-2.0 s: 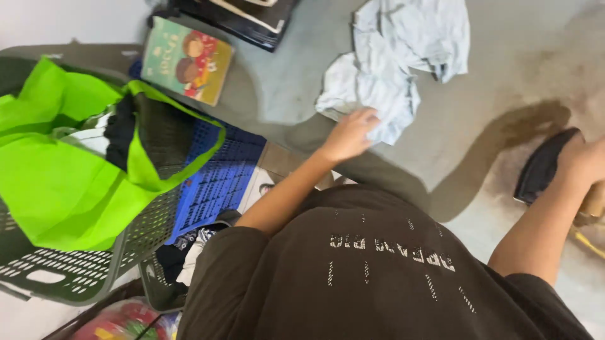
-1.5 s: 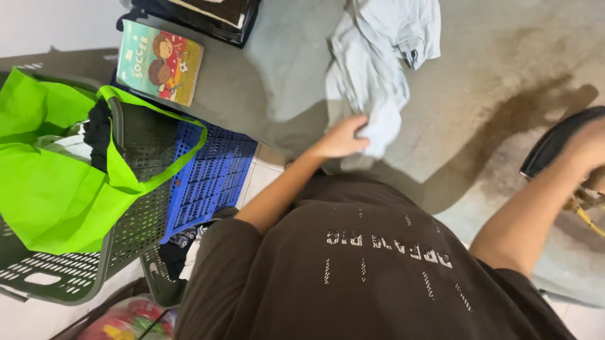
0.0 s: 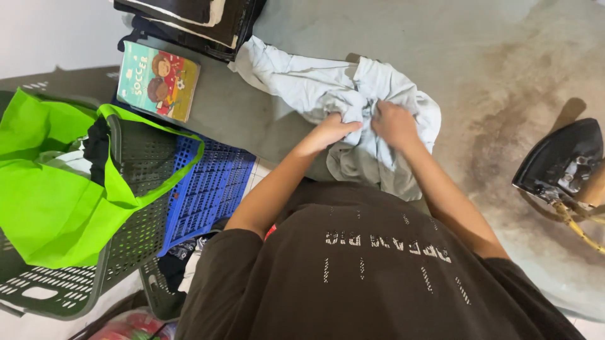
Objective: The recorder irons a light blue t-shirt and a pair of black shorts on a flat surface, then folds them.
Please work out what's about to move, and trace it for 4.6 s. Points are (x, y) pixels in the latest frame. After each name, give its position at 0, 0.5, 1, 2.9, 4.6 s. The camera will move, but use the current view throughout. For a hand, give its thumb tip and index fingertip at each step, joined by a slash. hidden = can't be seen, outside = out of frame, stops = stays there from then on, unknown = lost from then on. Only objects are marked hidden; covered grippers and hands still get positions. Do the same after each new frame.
light blue t-shirt: (354, 104) (403, 36) (365, 32) (397, 100) (420, 36)
left hand: (358, 120)/(359, 119) (242, 21)/(251, 12) (265, 56)/(299, 42) (268, 50)/(287, 48) (296, 54)/(306, 26)

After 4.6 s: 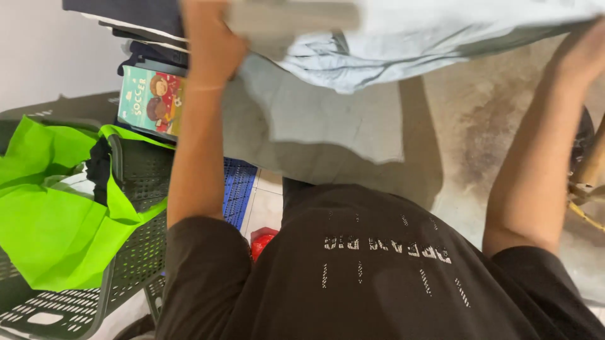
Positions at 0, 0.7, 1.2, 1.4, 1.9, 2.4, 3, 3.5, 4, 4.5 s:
light blue t-shirt: (397, 38) (351, 67) (355, 75) (369, 85) (428, 94) (411, 90) (395, 98) (343, 99) (421, 93) (376, 104)
left hand: (274, 65)/(282, 38) (373, 118)/(370, 101) (368, 119)/(377, 86) (362, 110)/(358, 66) (321, 98)/(333, 76) (347, 119)/(346, 112) (324, 77)/(326, 74) (296, 110)/(284, 91) (316, 64)/(318, 61) (353, 112)/(351, 95)
right hand: (589, 20)/(583, 9) (403, 108)/(407, 94) (397, 116)/(389, 104) (452, 90)/(423, 76) (561, 33)/(564, 20) (369, 131)/(379, 117) (446, 103)/(454, 71) (417, 126)/(427, 123) (548, 70)/(544, 61) (423, 74)/(420, 72)

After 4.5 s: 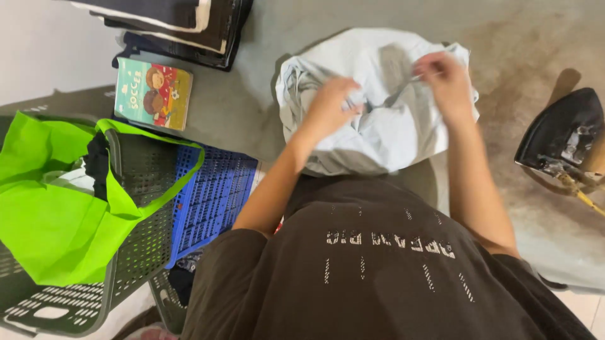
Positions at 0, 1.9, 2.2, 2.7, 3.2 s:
light blue t-shirt: (378, 99) (395, 52) (370, 56) (391, 43) (373, 72)
left hand: (355, 107)/(353, 90) outside (329, 119)/(320, 137) (235, 44)/(239, 28) outside
right hand: (427, 67)/(424, 65) (568, 16)/outside (468, 102)/(472, 79) outside (411, 95)/(406, 81)

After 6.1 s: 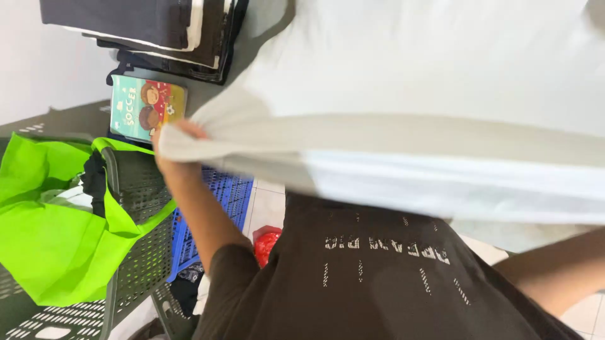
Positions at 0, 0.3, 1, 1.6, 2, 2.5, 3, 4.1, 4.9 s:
light blue t-shirt: (406, 109) (397, 108) (397, 122) (392, 127) (387, 122) (354, 124) (382, 134) (365, 145) (369, 139)
left hand: (179, 130)/(194, 132) (245, 146)/(247, 132) (268, 173)/(274, 164) (278, 105)/(283, 102) (190, 117)/(190, 119) (237, 140)/(221, 127) (260, 175)/(269, 166) (303, 140)/(292, 136) (338, 57)/(335, 58)

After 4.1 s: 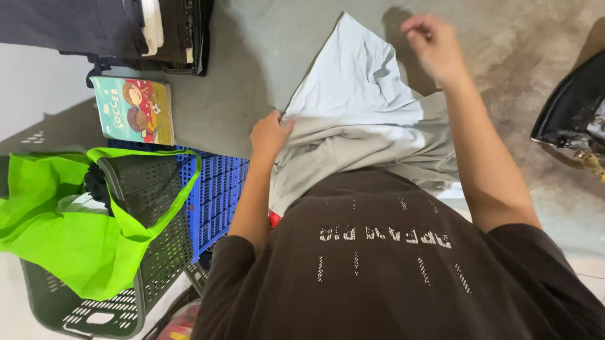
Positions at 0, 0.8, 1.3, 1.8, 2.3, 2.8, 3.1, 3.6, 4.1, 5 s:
light blue t-shirt: (359, 118) (363, 112) (364, 108) (361, 109) (359, 108) (357, 109) (356, 105) (368, 105) (366, 111) (346, 126)
black iron with wooden handle: (577, 113) (577, 113) (577, 113) (577, 113) (577, 113) (577, 113) (577, 113) (577, 113) (489, 95) (323, 61)
left hand: (292, 120)/(280, 117) (321, 18)/(317, 21) (318, 13)/(312, 12) (329, 21)/(327, 12) (329, 21)/(326, 17) (313, 11)/(306, 10) (315, 7)/(307, 3) (328, 2)/outside (298, 69)/(288, 78) (295, 86)/(287, 91)
right hand: (407, 35)/(404, 27) (399, 74)/(408, 70) (399, 62)/(407, 58) (398, 68)/(399, 60) (400, 68)/(400, 63) (390, 55)/(403, 47) (386, 50)/(399, 38) (381, 59)/(381, 31) unknown

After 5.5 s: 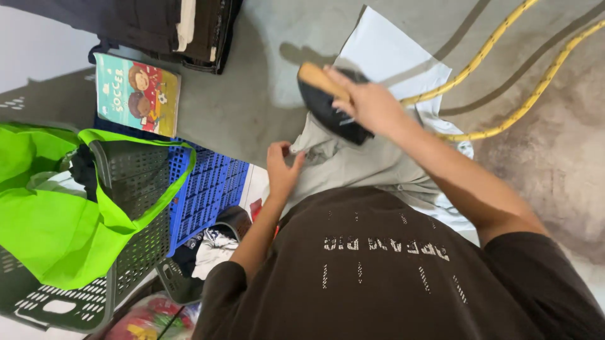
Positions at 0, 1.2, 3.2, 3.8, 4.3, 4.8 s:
light blue t-shirt: (383, 146) (367, 138) (380, 128) (364, 104) (426, 153) (427, 156)
black iron with wooden handle: (333, 102) (336, 82) (553, 140) (559, 142) stops
left hand: (304, 150)/(294, 149) (297, 158)/(289, 164) (267, 136)/(260, 132) (309, 67)/(291, 31) (333, 147)/(328, 137) (403, 130)/(406, 114)
right hand: (335, 103)/(333, 62) (339, 87)/(336, 46) (585, 105)/(591, 104) (412, 72)/(416, 73) (451, 231)/(451, 232) (465, 102)/(453, 90)

